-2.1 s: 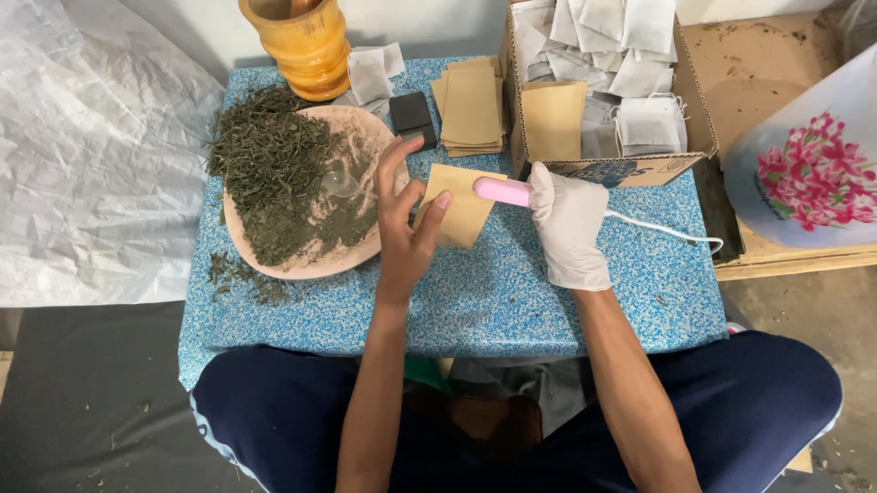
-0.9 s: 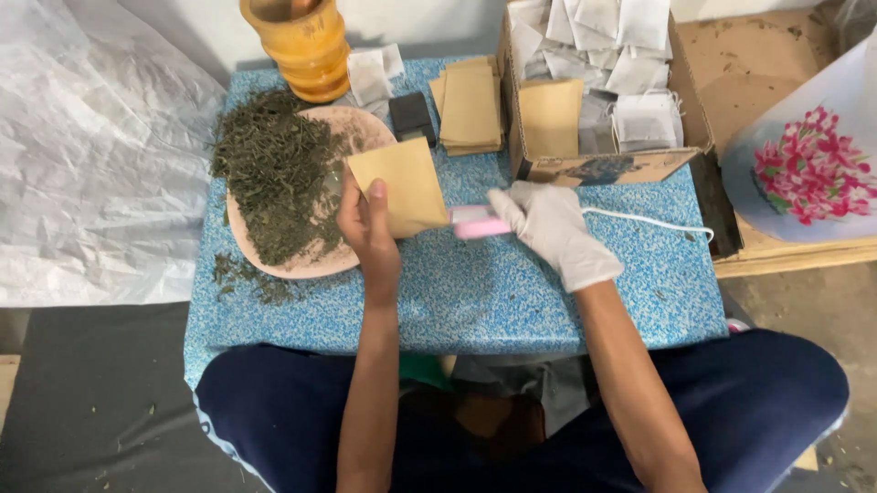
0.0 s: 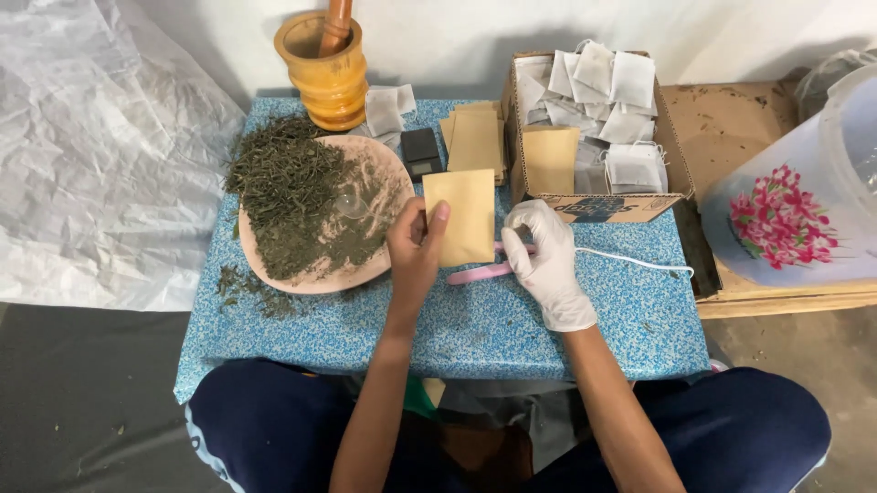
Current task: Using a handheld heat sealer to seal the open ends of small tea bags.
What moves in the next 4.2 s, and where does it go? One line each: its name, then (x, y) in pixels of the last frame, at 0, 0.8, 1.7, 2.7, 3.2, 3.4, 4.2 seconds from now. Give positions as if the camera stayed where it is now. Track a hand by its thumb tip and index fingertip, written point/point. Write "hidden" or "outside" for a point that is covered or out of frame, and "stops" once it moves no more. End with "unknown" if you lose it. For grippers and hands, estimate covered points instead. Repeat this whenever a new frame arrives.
brown paper sachet: (460, 216) (486, 209) (560, 137) (554, 149) stops
left hand: (439, 210)/(444, 220) (468, 212)/(455, 185) (546, 167)/(553, 144) (577, 177)/(590, 164) (632, 183)/(625, 165) (632, 184)/(622, 166) (625, 180)/(621, 161)
right hand: (500, 227)/(508, 233) (515, 212)/(506, 206) (594, 149)/(597, 138) (724, 142)/(700, 127) (697, 144)/(671, 154) (660, 149)/(664, 148) (653, 178)/(644, 159)

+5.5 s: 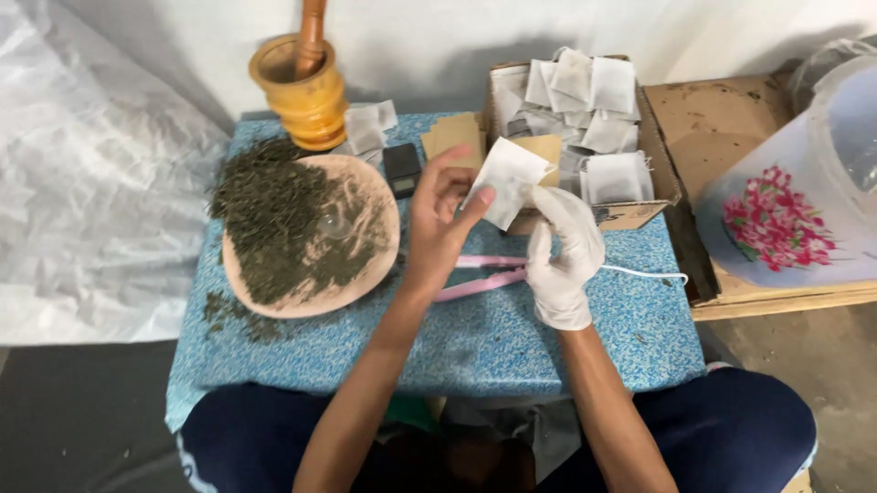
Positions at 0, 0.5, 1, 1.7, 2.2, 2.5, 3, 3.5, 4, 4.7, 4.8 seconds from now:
white drawstring tea bag: (506, 182) (473, 228) (456, 250) (457, 257) (452, 244) (453, 251) (457, 251) (457, 251) (458, 251) (455, 240) (453, 241)
left hand: (493, 192)/(465, 150) (466, 254)/(466, 254) (439, 244)/(449, 233) (442, 239)/(446, 246) (477, 286)/(467, 280) (478, 285)/(491, 272) (480, 274)/(487, 278) (485, 287)/(485, 281) (485, 278)/(490, 277) stops
right hand: (544, 214)/(535, 192) (460, 243)/(484, 251) (453, 247)/(454, 266) (465, 237)/(474, 258) (467, 233)/(473, 255) (459, 251)/(471, 254) (455, 280)/(465, 246) (458, 270)/(468, 249) (469, 251)/(472, 248) (471, 229)/(470, 241) (471, 231)/(471, 245)

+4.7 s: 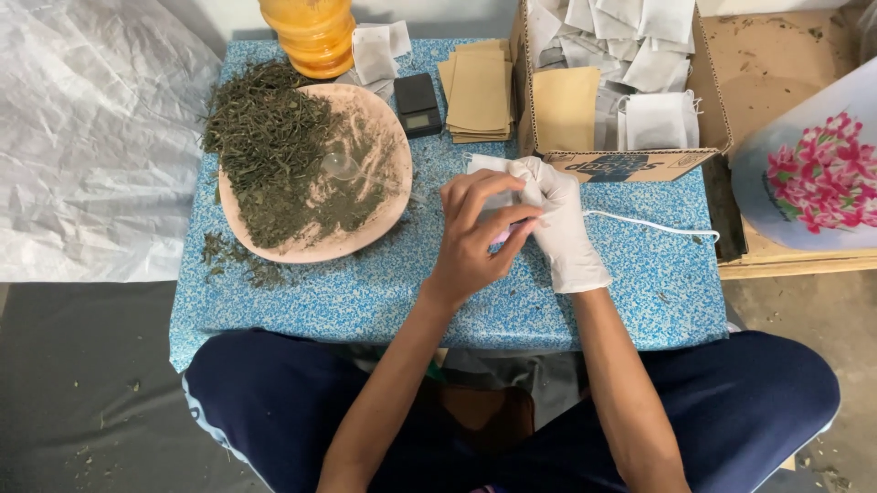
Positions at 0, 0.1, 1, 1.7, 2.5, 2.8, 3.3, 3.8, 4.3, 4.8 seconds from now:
white drawstring tea bag: (493, 175) (492, 176) (505, 171) (493, 180) (486, 190) (488, 191) (489, 195) (488, 189) (465, 169) (440, 163)
left hand: (538, 218)/(539, 214) (534, 215)/(537, 216) (528, 221)/(527, 224) (515, 210)/(511, 199) (478, 179)/(474, 190) (480, 183)/(476, 189) (480, 182)/(477, 192) (478, 178)/(476, 191) (451, 172)/(455, 181) (428, 167)/(433, 174)
right hand: (509, 165)/(506, 179) (509, 168)/(508, 184) (502, 164)/(519, 186) (519, 162)/(511, 181) (499, 167)/(496, 189) (506, 169)/(503, 190) (508, 166)/(506, 191) (509, 165)/(507, 192) (519, 168)/(496, 175) (470, 256)/(475, 196)

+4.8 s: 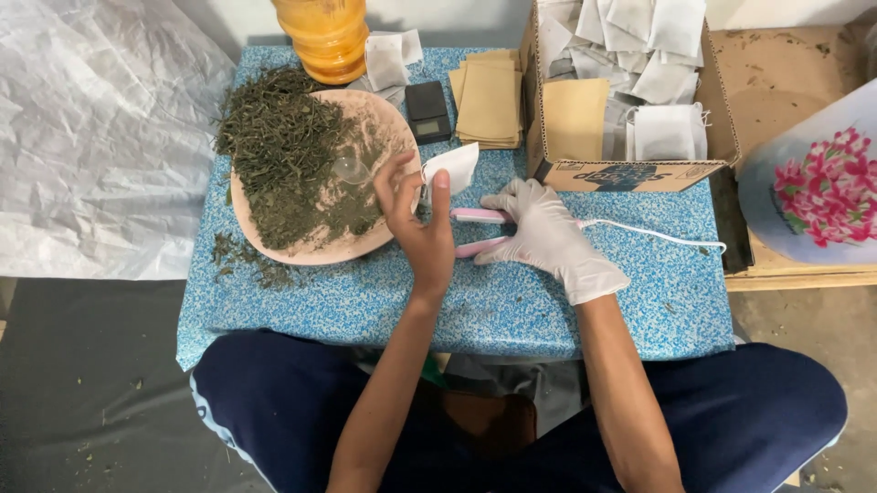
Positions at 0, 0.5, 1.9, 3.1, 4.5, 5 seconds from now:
pink handheld heat sealer: (499, 230) (499, 227) (530, 206) (533, 185) (512, 202) (513, 202)
white drawstring tea bag: (452, 170) (456, 172) (469, 202) (474, 204) (484, 210) (483, 212)
left hand: (441, 174)/(444, 180) (446, 174)/(447, 180) (460, 189)/(466, 203) (456, 197)/(459, 198) (471, 200)/(469, 202) (467, 201)/(467, 203)
right hand: (478, 261)/(484, 203) (479, 256)/(485, 205) (503, 213)/(554, 144) (510, 203)/(543, 142) (490, 217)/(512, 195) (487, 216)/(511, 194)

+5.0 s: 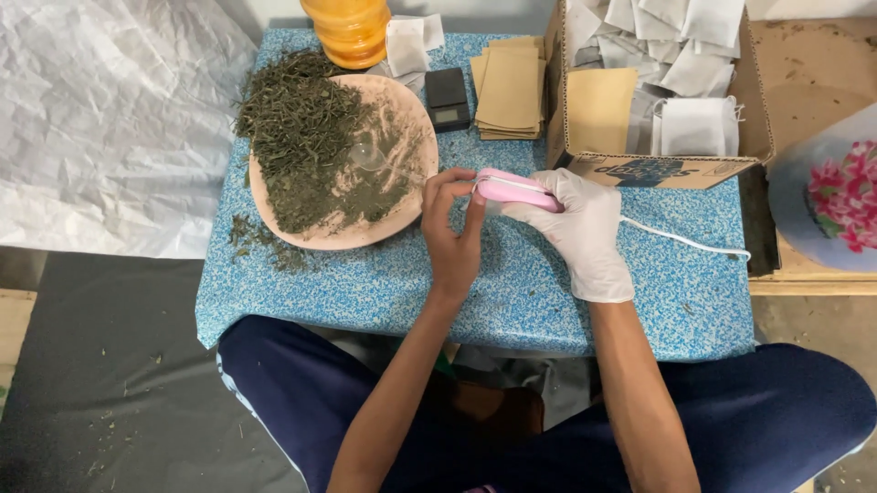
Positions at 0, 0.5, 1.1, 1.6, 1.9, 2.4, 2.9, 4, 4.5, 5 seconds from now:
white drawstring tea bag: (496, 203) (483, 204) (472, 217) (481, 220) (511, 211) (511, 218) (509, 214) (506, 211) (502, 210) (498, 205)
left hand: (480, 191)/(480, 193) (504, 203)/(487, 171) (504, 200)/(501, 192) (510, 204)/(507, 193) (507, 203)/(504, 200) (501, 200)/(486, 217) (501, 199)/(485, 217) (498, 197)/(483, 216) (495, 196)/(480, 215) (490, 195)/(476, 213)
right hand: (500, 207)/(526, 185) (500, 211)/(526, 187) (522, 187)/(528, 208) (546, 187)/(548, 200) (579, 175)/(555, 197) (572, 172)/(550, 197) (570, 172)/(551, 195) (568, 170)/(553, 199) (570, 169)/(555, 199) (569, 168)/(562, 202)

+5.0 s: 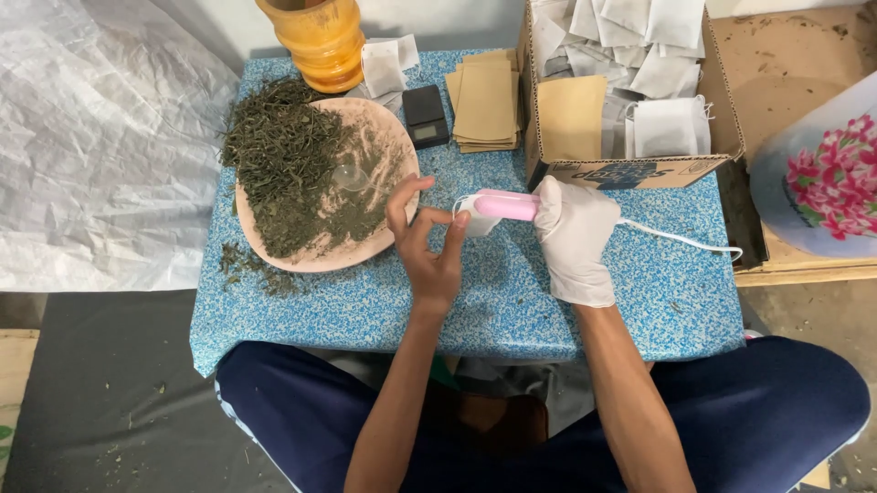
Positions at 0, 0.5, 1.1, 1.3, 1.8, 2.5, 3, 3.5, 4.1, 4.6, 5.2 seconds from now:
left hand: (466, 210)/(456, 228) (462, 210)/(450, 228) (457, 208)/(443, 226) (455, 207)/(442, 228) (449, 206)/(437, 228) (456, 210)/(446, 226) (463, 212)/(464, 217) stops
right hand: (544, 177)/(541, 210) (548, 178)/(540, 209) (551, 176)/(544, 206) (553, 176)/(547, 205) (562, 175)/(550, 206) (559, 181)/(543, 193) (493, 214)/(529, 191) (484, 227)/(514, 204) (483, 227)/(518, 207) (479, 225)/(518, 210) (473, 231)/(515, 212)

